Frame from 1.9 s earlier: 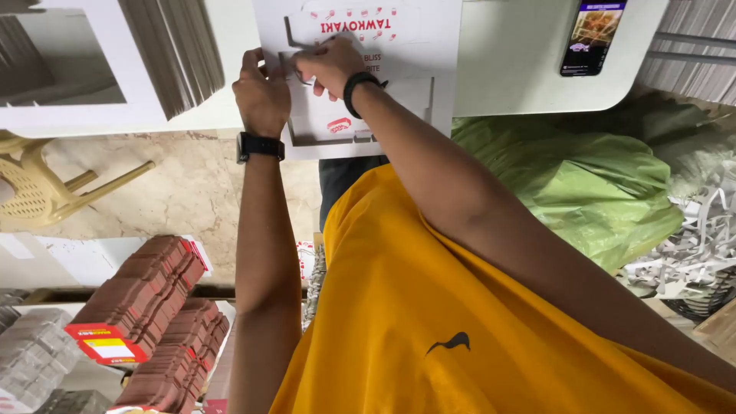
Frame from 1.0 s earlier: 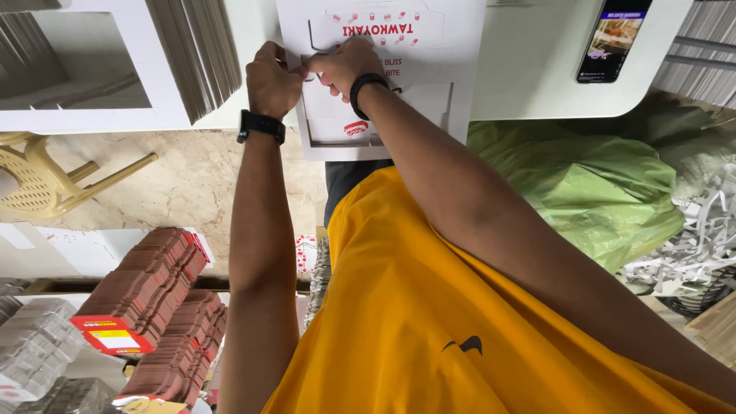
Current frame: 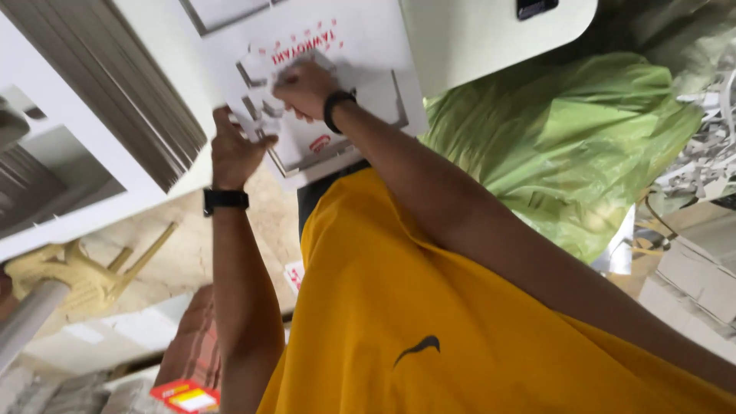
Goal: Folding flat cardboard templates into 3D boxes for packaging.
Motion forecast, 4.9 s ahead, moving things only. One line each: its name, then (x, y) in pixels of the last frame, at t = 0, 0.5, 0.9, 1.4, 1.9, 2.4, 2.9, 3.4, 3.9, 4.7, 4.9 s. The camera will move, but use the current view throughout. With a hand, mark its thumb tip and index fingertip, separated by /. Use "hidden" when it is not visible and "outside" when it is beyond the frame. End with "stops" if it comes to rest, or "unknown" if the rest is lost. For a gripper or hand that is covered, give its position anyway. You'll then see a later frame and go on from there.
white cardboard offcut frames: (293, 23) (296, 6) (278, 17) (284, 18) (281, 17) (296, 14) (309, 18) (307, 16) (299, 21) stops
left hand: (276, 138)/(237, 110) (313, 132)/(275, 109) (247, 136)/(226, 120) (251, 128)/(247, 131) (310, 101)/(237, 75) (345, 57)/(249, 20) (345, 44)/(251, 20) (364, 57)/(271, 16) (376, 72)/(275, 31) (376, 72)/(277, 31) (363, 81)/(275, 30)
right hand: (274, 93)/(284, 106) (307, 121)/(318, 129) (378, 56)/(385, 62) (377, 59)/(402, 46) (376, 32)/(396, 40) (365, 46)/(386, 60) (344, 27)/(382, 45) (389, 59)/(395, 39) (392, 62)/(400, 53) (396, 61)/(403, 55) (384, 74)/(389, 59)

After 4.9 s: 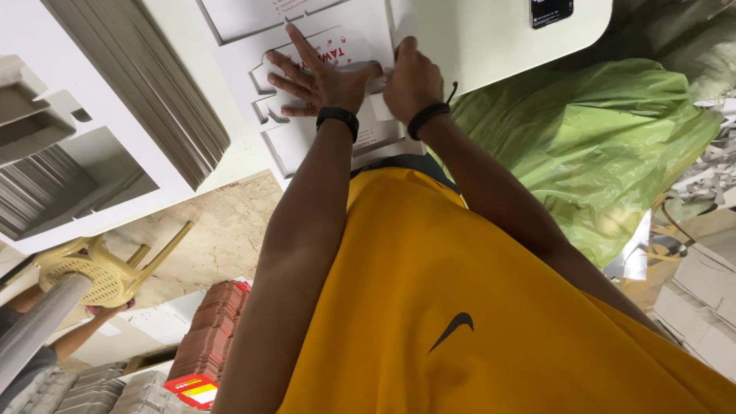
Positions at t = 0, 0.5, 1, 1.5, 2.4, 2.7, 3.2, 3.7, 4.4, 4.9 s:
white cardboard offcut frames: (311, 23) (306, 25) (304, 23) (304, 24) (302, 17) (299, 18) (288, 15) (298, 11) (299, 16) (287, 21)
die-cut Tawkoyaki box blanks: (330, 94) (327, 96) (325, 95) (323, 95) (319, 94) (317, 95) (310, 92) (318, 90) (318, 93) (309, 97)
left hand: (371, 80)/(286, 31) (377, 73)/(283, 33) (373, 78)/(281, 30) (368, 79)/(277, 30) (382, 67)/(276, 25) (368, 76)/(275, 27) (380, 103)/(328, 26) (388, 103)/(331, 28) (392, 101)/(331, 28) (366, 111)/(332, 35)
right hand: (392, 73)/(397, 59) (384, 81)/(408, 92) (384, 93)/(416, 88) (376, 91)/(411, 98) (381, 74)/(409, 90) (377, 80)/(418, 91) (372, 82)/(393, 93) (397, 41)/(385, 74) (391, 55)/(395, 59) (365, 31)/(373, 33)

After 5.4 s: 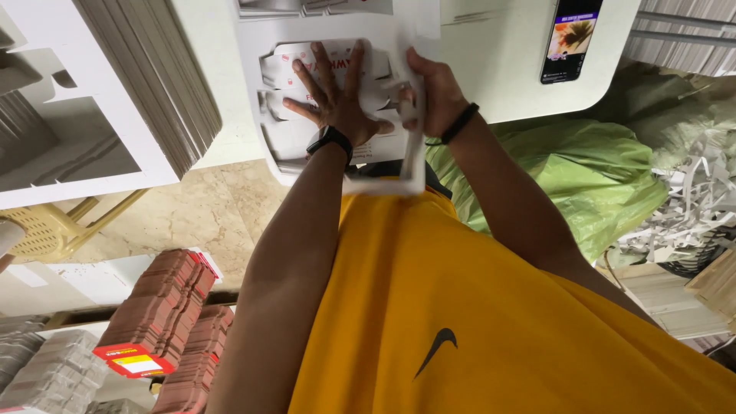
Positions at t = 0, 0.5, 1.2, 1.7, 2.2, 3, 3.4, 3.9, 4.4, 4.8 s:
white cardboard offcut frames: (328, 28) (330, 28) (340, 27) (379, 28) (331, 165) outside outside outside outside outside
left hand: (395, 129)/(354, 46) (392, 126)/(354, 45) (271, 68)/(235, 15) (259, 74)/(279, 16) (340, 300)/(351, 272) outside outside outside outside outside
right hand: (407, 48)/(388, 77) (407, 68)/(403, 73) (421, 89)/(408, 88) (472, 106)/(461, 97) (417, 113)/(468, 24) (146, 201)/(88, 149) outside outside outside outside

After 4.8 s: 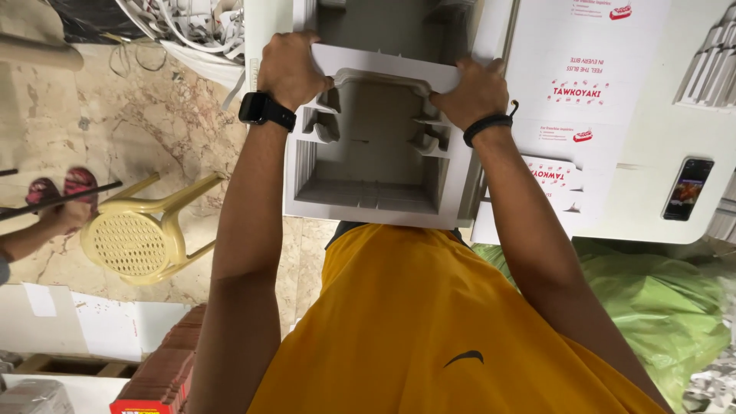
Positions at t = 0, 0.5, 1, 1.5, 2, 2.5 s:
die-cut Tawkoyaki box blanks: (535, 201) (539, 200) (522, 195) outside hidden hidden
stack of printed Tawkoyaki sheets: (575, 115) (575, 115) (575, 115) (575, 115) (555, 103) (553, 114)
left hand: (334, 86)/(319, 41) (377, 111)/(327, 16) (530, 232)/(550, 188) (518, 229)/(513, 198) (503, 223)/(479, 200) (495, 219)/(471, 206)
right hand: (422, 93)/(455, 77) (540, 206)/(579, 201) (537, 234)/(520, 235) outside unknown

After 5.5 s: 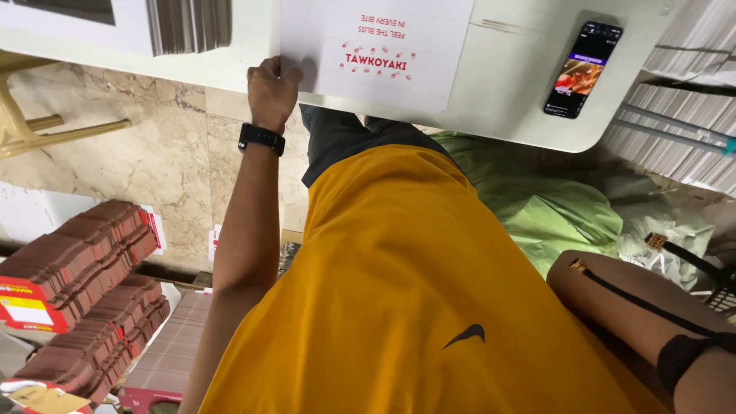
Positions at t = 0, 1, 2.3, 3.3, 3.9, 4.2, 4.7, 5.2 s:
stack of printed Tawkoyaki sheets: (377, 34) (375, 38) outside (374, 25) (382, 24) (381, 11) outside outside
left hand: (297, 72)/(287, 64) (291, 56)/(277, 58) (295, 74)/(280, 64) (293, 70)/(279, 58) (278, 57)/(281, 53) (289, 38)/(276, 33) (271, 70)/(279, 79) (298, 75)/(283, 59)

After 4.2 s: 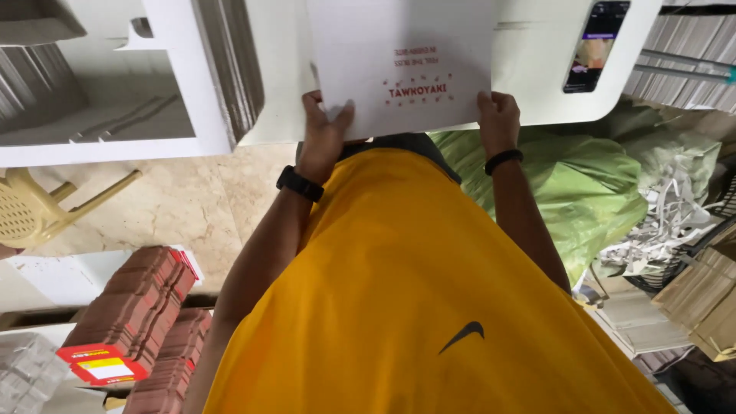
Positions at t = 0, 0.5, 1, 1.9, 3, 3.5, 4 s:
stack of printed Tawkoyaki sheets: (408, 40) (419, 2) outside outside outside outside outside
left hand: (351, 102)/(332, 96) (333, 129)/(337, 133) (342, 117)/(320, 104) (345, 109)/(317, 99) (336, 142)/(316, 113) (348, 90)/(338, 91) (368, 101)/(349, 80)
right hand: (484, 92)/(493, 95) (485, 85)/(481, 75) (465, 93)/(472, 81) (458, 92)/(468, 83) (457, 131)/(489, 81) (479, 81)/(486, 73) (490, 76)/(486, 68)

